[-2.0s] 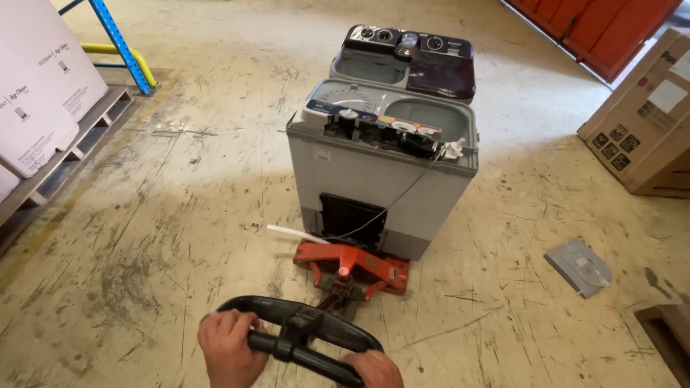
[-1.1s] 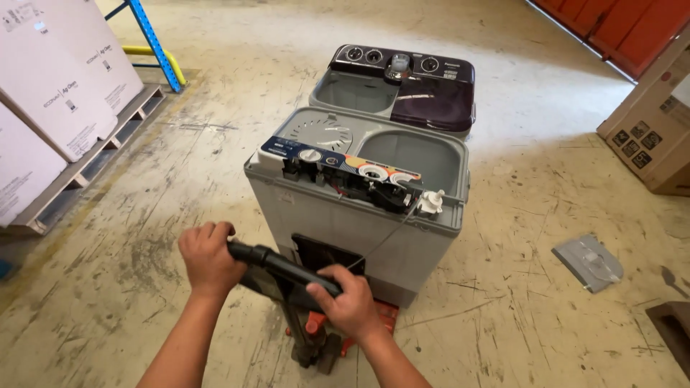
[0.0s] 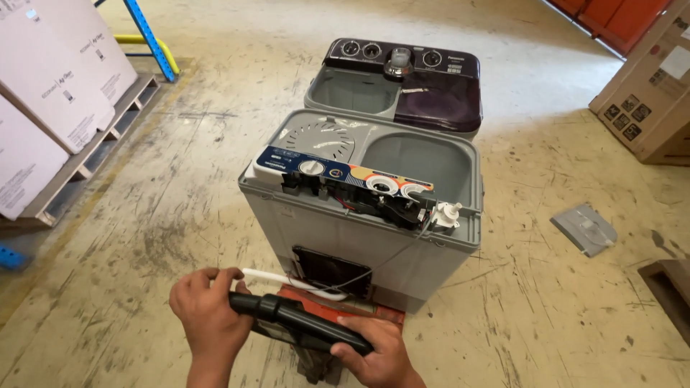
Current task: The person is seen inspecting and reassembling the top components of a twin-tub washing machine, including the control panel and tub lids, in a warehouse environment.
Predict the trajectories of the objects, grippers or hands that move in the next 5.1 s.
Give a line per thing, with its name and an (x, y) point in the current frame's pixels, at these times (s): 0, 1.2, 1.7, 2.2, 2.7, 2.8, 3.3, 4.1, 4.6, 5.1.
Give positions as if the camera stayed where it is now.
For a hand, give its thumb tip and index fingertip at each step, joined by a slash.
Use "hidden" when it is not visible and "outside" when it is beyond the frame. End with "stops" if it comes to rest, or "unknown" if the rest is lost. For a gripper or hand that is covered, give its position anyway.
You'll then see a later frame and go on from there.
red pallet jack with black handle: (334, 313) (350, 323) stops
grey twin-tub washing machine with blue panel: (364, 199) (344, 194) (344, 194) (344, 194) (344, 194) (344, 194) (337, 196) (409, 229) (407, 238) (433, 245)
blue and orange control panel: (343, 175) (344, 176) (344, 176) (344, 176) (344, 176) (344, 176) (348, 180) (419, 220) (400, 248) (446, 269)
left hand: (241, 285)/(239, 276) outside outside (474, 361)/(462, 348) (463, 334)/(452, 336) (458, 329)/(444, 330) (454, 264)/(437, 268) (466, 320)/(457, 324) (303, 198)/(300, 217) (343, 206)/(350, 213)

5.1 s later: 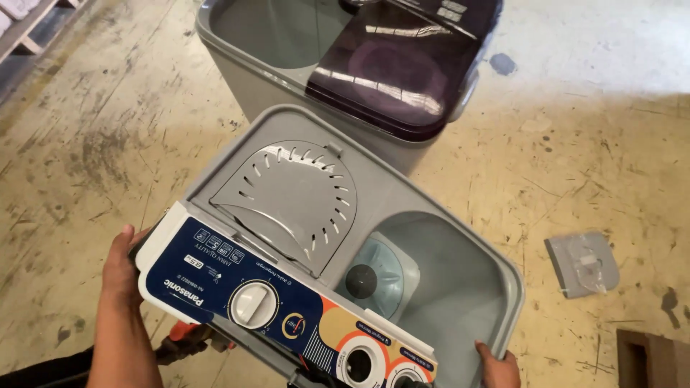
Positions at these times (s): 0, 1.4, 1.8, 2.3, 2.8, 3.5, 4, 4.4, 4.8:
grey twin-tub washing machine with blue panel: (340, 259) (517, 329) (505, 321) (518, 353) outside outside stops
blue and orange control panel: (296, 323) outside (505, 377) (503, 385) outside outside outside outside outside
left hand: (130, 228)/(163, 230) outside outside outside outside outside outside outside outside
right hand: (479, 341)/(495, 356) outside outside outside outside outside outside outside outside

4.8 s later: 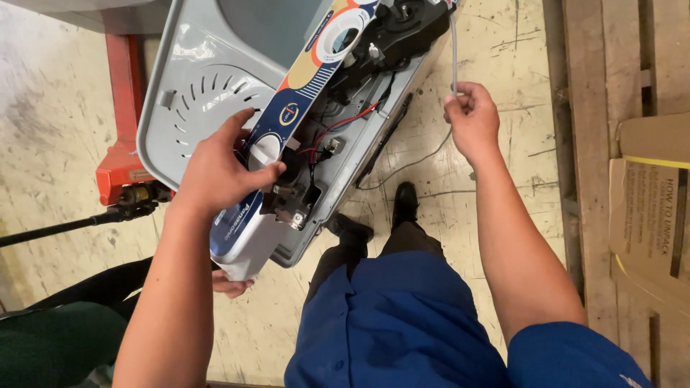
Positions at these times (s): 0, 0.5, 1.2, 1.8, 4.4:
grey twin-tub washing machine with blue panel: (289, 86) (289, 86) (289, 86) (289, 86) (287, 130)
blue and orange control panel: (289, 114) (292, 120) (308, 141) (306, 142) (353, 153)
grey power cord: (454, 97) (446, 129) (442, 147) (443, 137) (403, 184)
left hand: (284, 168)/(250, 112) (292, 175)/(254, 119) (310, 197)/(274, 143) (307, 196)/(270, 148) (236, 246)/(253, 248)
right hand: (451, 99)/(456, 86) (439, 133)/(441, 125) (430, 153)/(434, 145) (443, 140)/(445, 133) unknown

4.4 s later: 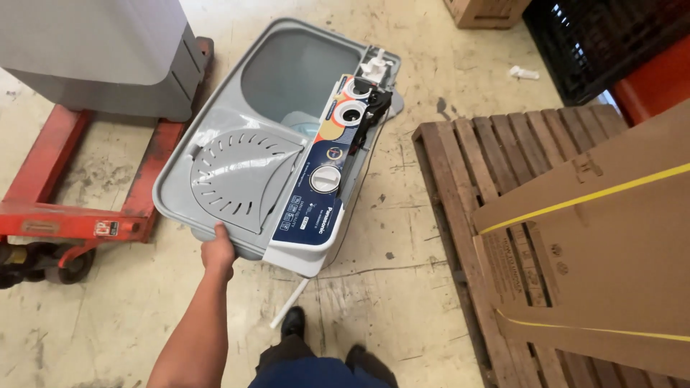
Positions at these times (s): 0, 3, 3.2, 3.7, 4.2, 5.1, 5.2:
grey twin-tub washing machine with blue panel: (280, 145) (318, 226) (321, 221) (316, 228) (328, 229) (299, 210) (301, 209)
blue and orange control panel: (333, 154) (385, 213) (390, 214) (403, 223) (411, 228) (384, 211) (385, 213)
grey power cord: (364, 178) (293, 153) (294, 155) (308, 157) (314, 161) (304, 146) (304, 146)

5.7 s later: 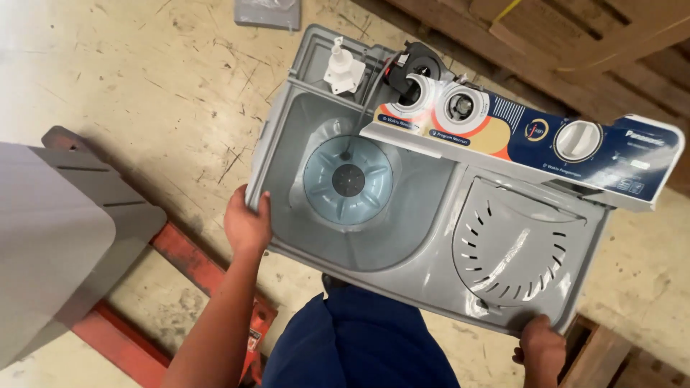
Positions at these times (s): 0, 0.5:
grey power cord: (363, 113) (372, 99)
right hand: (547, 322)/(528, 343) (556, 313)/(541, 347)

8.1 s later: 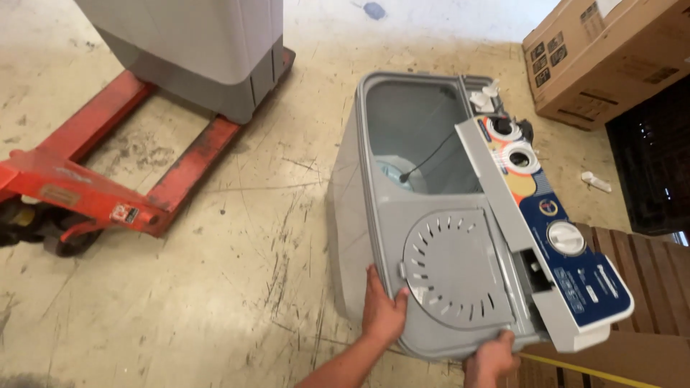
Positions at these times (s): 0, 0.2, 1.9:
grey twin-tub washing machine with blue panel: (447, 210) (462, 226) (327, 86)
right hand: (510, 331)/(504, 345) (499, 332)/(490, 338) unknown

